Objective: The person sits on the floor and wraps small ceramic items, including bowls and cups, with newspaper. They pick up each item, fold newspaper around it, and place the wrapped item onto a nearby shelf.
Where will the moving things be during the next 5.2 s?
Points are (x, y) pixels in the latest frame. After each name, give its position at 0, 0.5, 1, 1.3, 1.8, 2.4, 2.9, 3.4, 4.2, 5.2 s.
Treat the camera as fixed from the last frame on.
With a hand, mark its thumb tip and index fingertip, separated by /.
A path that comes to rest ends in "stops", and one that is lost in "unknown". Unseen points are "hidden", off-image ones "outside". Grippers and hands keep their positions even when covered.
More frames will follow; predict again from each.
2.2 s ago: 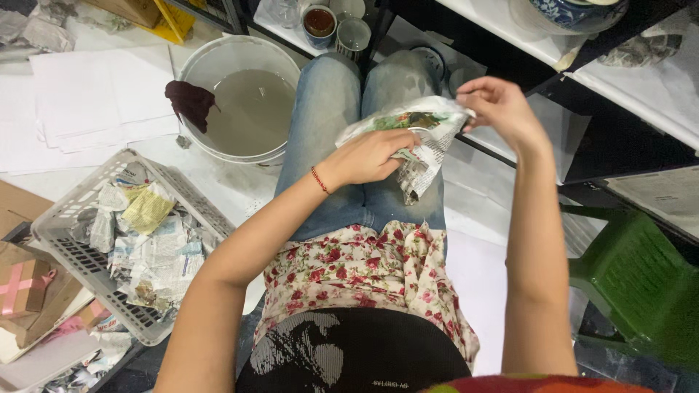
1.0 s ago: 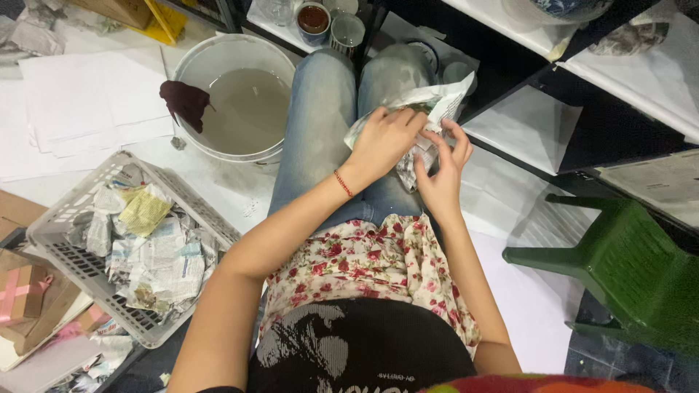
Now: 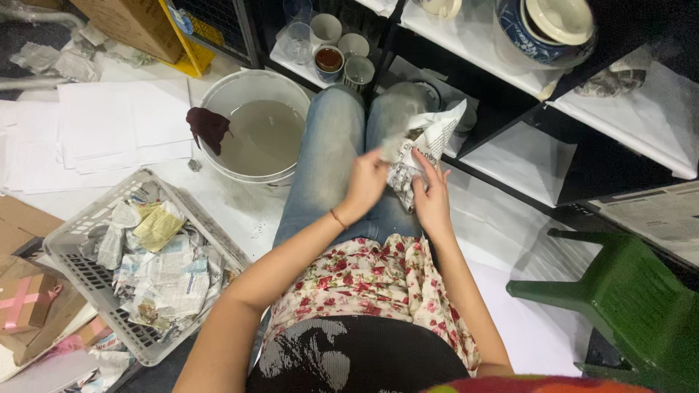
newspaper-wrapped ceramic item: (422, 147) (431, 153) (432, 155) (431, 154) (426, 159) (433, 168) (529, 188) (671, 125) hidden (664, 45)
left hand: (393, 159)/(398, 151) (397, 187)/(419, 163) (417, 191)/(419, 176) (414, 185)/(419, 180) (411, 188)/(412, 183) (413, 176)/(422, 145) (509, 183)/(507, 178) (634, 103)/(620, 108) (612, 74)/(610, 73) (604, 139)/(615, 106)
right hand: (415, 177)/(416, 153) (418, 210)/(418, 190) (418, 184)/(425, 186) (448, 160)/(456, 146) (422, 190)/(419, 173) (425, 195)/(427, 179) (533, 193)/(544, 184) (688, 135)/(670, 128) (639, 66)/(644, 74) (621, 136)/(633, 112)

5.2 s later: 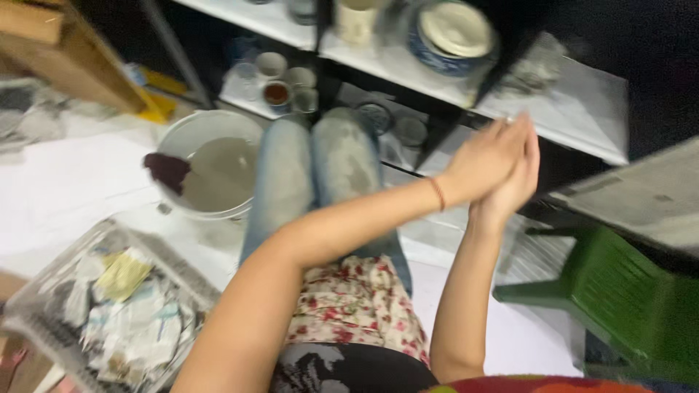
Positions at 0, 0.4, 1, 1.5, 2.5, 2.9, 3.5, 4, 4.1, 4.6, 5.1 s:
newspaper sheet with red headline and blue panel: hidden hidden hidden hidden hidden hidden (33, 366) (80, 308) (82, 308) (135, 303) (170, 270)
yellow newspaper scrap: (121, 276) (121, 276) (121, 276) (93, 311) (41, 321) (41, 321) hidden hidden hidden hidden hidden
left hand: (512, 153)/(517, 121) (359, 207)/(364, 178) (84, 324)/(90, 320) (67, 337)/(50, 346) outside/(21, 386) (121, 382)/(91, 357) (36, 385)/(36, 380) (65, 348)/(37, 338) (75, 342)/(44, 328) (136, 331)/(126, 317) (190, 303)/(171, 279)
right hand: (517, 150)/(526, 127) (344, 199)/(356, 174) (90, 298)/(99, 294) (79, 349)/(83, 353) (113, 337)/(120, 332) (131, 351)/(134, 347) (81, 372)/(88, 356) (104, 307)/(106, 266) (118, 301)/(89, 267) (164, 312)/(130, 307) (209, 286)/(194, 269)

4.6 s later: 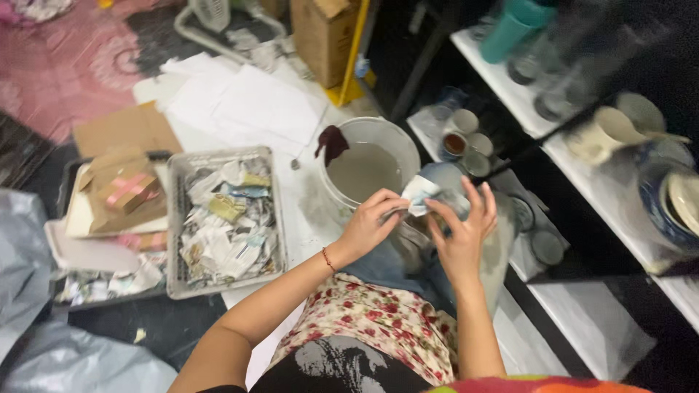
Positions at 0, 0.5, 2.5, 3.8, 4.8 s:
newspaper sheet with red headline and blue panel: (424, 199) (463, 198) (588, 251) (497, 195) (509, 245)
left hand: (397, 215)/(408, 202) (453, 227)/(474, 204) (569, 246)/(579, 243) (484, 218)/(459, 177) (497, 268)/(513, 244)
right hand: (429, 218)/(432, 200) (467, 226)/(478, 209) (593, 274)/(577, 258) (544, 250)/(537, 262) (531, 257)/(533, 262)

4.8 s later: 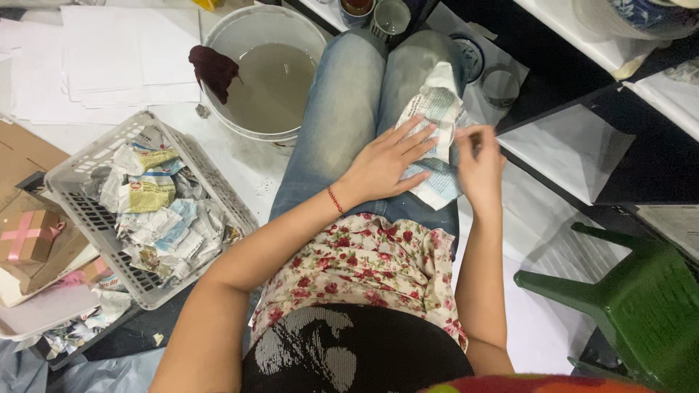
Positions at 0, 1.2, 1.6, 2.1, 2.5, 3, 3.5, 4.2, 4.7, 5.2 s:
newspaper sheet with red headline and blue panel: (435, 136) (424, 138) (427, 134) (427, 118) (428, 124) (422, 134) (487, 158) outside outside outside
left hand: (427, 174)/(435, 138) (387, 149)/(408, 147) (405, 142)/(412, 133) (415, 160)/(417, 123) (413, 155)/(414, 138) (417, 156)/(420, 115) (479, 159)/(471, 156) outside outside outside
right hand: (464, 134)/(470, 136) (439, 166)/(427, 141) (448, 196)/(424, 155) (419, 134)/(442, 119) (451, 103)/(446, 94) (417, 168)/(432, 136) (501, 152)/(508, 144) outside outside outside

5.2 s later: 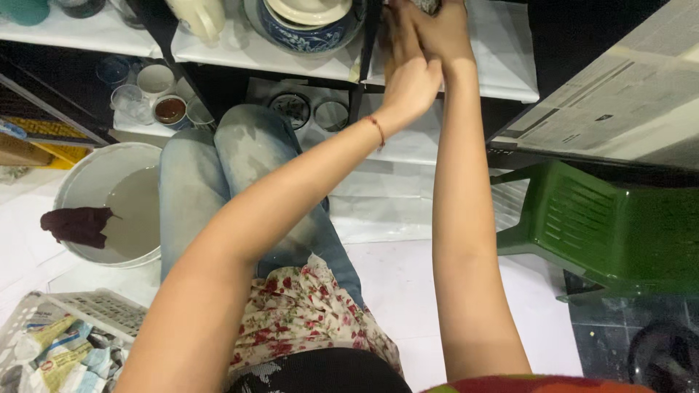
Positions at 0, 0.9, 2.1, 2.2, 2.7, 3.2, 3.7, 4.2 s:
newspaper sheet with red headline and blue panel: (415, 13) outside hidden hidden hidden hidden hidden hidden
crumpled black-and-white newspaper sheet: hidden hidden hidden hidden outside outside (24, 390) (79, 311)
left hand: (433, 56)/(395, 5) (404, 140)/(403, 85) outside outside outside outside outside/(20, 372) (58, 363)/(36, 371)
right hand: (403, 2)/outside (421, 72)/(421, 50) (55, 380)/(61, 381) (63, 389)/(69, 391) (86, 369)/(90, 373) outside (18, 383)/outside (108, 233)/(109, 243)

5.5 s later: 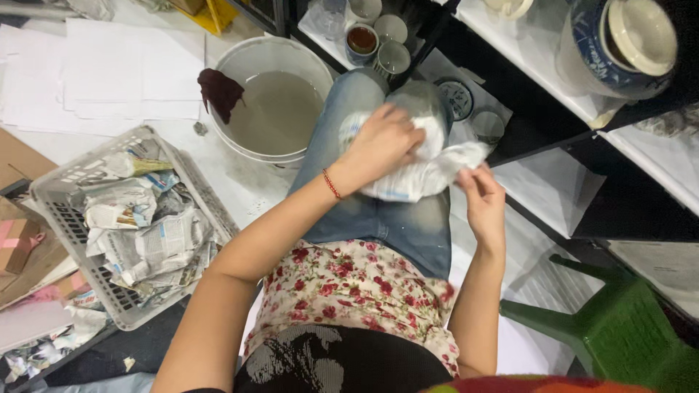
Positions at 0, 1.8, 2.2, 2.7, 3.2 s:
crumpled black-and-white newspaper sheet: (415, 164) (474, 46) (508, 96) (445, 119) (421, 88)
cream ceramic lid: (642, 35) hidden outside (523, 138) hidden
left hand: (412, 161)/(410, 147) (600, 96)/(607, 93) (537, 165)/(551, 160) (472, 176)/(483, 176) (487, 109)/(488, 110)
right hand: (458, 174)/(454, 175) (681, 61)/(695, 66) (692, 104)/outside (524, 154)/(534, 150) (474, 128)/(483, 121)

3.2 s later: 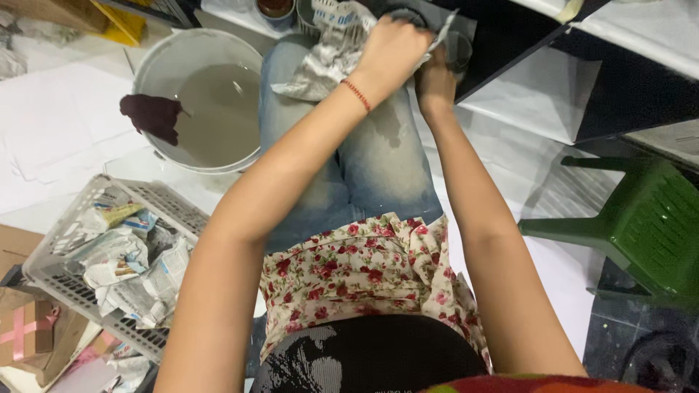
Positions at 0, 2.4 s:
crumpled black-and-white newspaper sheet: (333, 49) (144, 58)
left hand: (416, 48)/(417, 49) (195, 39)/(196, 20)
right hand: (420, 66)/(429, 54) outside

